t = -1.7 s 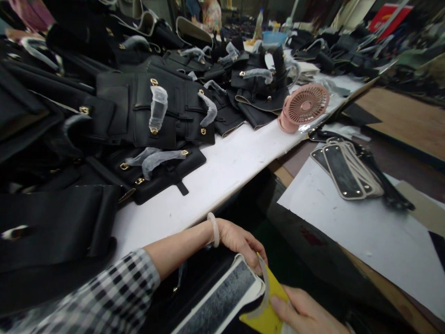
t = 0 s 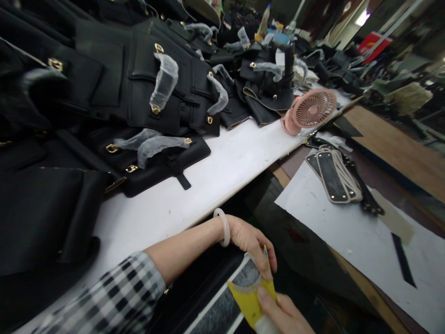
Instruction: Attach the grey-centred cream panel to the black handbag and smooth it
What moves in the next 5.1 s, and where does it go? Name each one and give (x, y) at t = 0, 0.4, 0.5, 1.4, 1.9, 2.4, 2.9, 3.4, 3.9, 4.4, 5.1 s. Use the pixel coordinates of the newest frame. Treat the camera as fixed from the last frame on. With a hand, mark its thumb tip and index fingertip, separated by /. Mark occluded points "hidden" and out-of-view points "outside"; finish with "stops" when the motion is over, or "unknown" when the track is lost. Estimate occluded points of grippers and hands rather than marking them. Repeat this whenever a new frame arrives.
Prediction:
yellow scraper with white handle: hidden (250, 318) (253, 311) (275, 267) (227, 225) (246, 235) (276, 251) (260, 240) (263, 243) (265, 254) (259, 273)
black handbag with grey-centred cream panel: (212, 308) outside outside (213, 333) (217, 311) outside outside outside outside outside outside
left hand: (275, 283)/(275, 272) (278, 255)/(262, 242) (271, 261)/(257, 243) (252, 266)/(255, 252) (253, 265)/(252, 275) (255, 266)/(256, 270) (249, 266)/(248, 264) (247, 266)/(237, 228) (247, 265)/(247, 253) (246, 266)/(241, 269) (246, 251)/(247, 260)

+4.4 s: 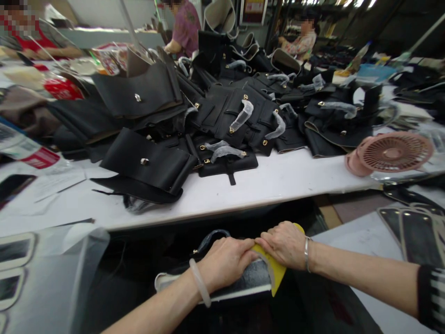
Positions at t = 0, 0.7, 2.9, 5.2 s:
yellow scraper with white handle: (277, 263) (266, 274) (286, 270) (213, 244)
black handbag with grey-centred cream panel: (219, 289) (211, 286) (226, 285) (184, 289)
left hand: (256, 252)/(252, 257) (260, 240)/(259, 254) (276, 259)/(268, 255) (151, 290)/(169, 272)
right hand: (257, 238)/(268, 244) (260, 247)/(268, 257) (270, 262)/(267, 256) (190, 231)/(208, 230)

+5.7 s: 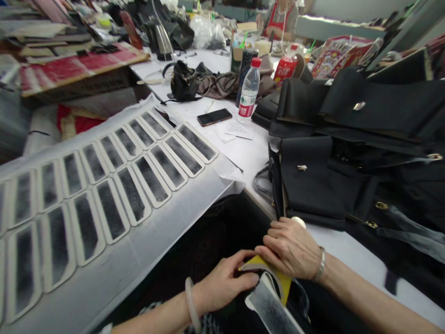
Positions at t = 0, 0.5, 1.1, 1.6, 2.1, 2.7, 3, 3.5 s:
yellow scraper with white handle: (276, 270) (278, 269) (278, 272) (279, 277) (280, 296) (321, 330) (302, 296) (278, 267)
black handbag with grey-centred cream panel: (275, 314) (274, 310) (273, 309) (274, 316) outside (283, 331) outside (285, 327)
left hand: (257, 281)/(261, 259) (257, 281)/(264, 268) (257, 279)/(259, 281) (256, 279)/(253, 283) (258, 283)/(259, 287) (263, 279)/(275, 275) (262, 282)/(277, 278) (262, 276)/(275, 288)
right hand: (259, 249)/(274, 254) (256, 253)/(271, 255) (257, 254)/(271, 256) (258, 253)/(271, 261) (263, 262)/(273, 276) (302, 279)/(311, 315) (297, 277)/(280, 273) (262, 272)/(261, 269)

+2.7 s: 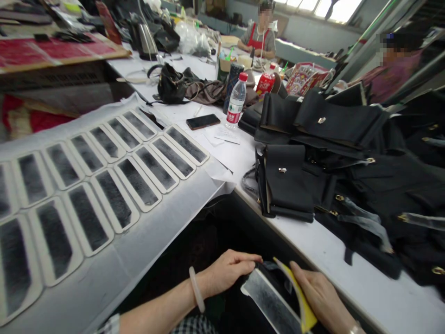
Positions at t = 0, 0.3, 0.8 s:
yellow scraper with white handle: (303, 301) (289, 273) (268, 255)
left hand: (256, 265)/(265, 261) (256, 268)/(267, 264) (255, 264)/(266, 272)
right hand: (286, 262)/(295, 292) (284, 257)/(269, 260) (254, 261)/(253, 259)

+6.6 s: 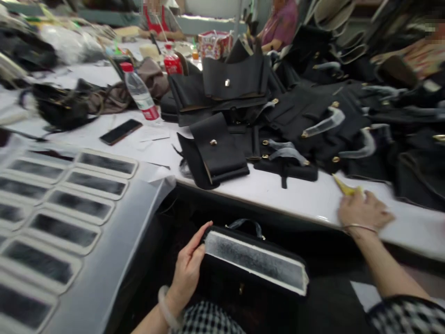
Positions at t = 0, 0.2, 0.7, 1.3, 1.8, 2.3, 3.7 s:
yellow scraper with white handle: (341, 215) (360, 203) stops
black handbag with grey-centred cream panel: (254, 262) (257, 264) (256, 262) (255, 264) (253, 265) (258, 276) (252, 263)
left hand: (206, 243)/(212, 225) (206, 241)/(211, 225) (209, 231)/(217, 224) (207, 233)/(216, 223) (204, 240)/(213, 226) (216, 224)/(222, 202) (216, 230)/(224, 224)

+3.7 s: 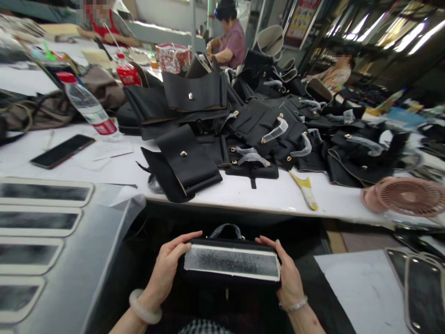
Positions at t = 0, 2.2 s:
black handbag with grey-centred cream panel: (232, 263) (205, 244)
right hand: (278, 237)/(261, 238) (406, 318)/(412, 315)

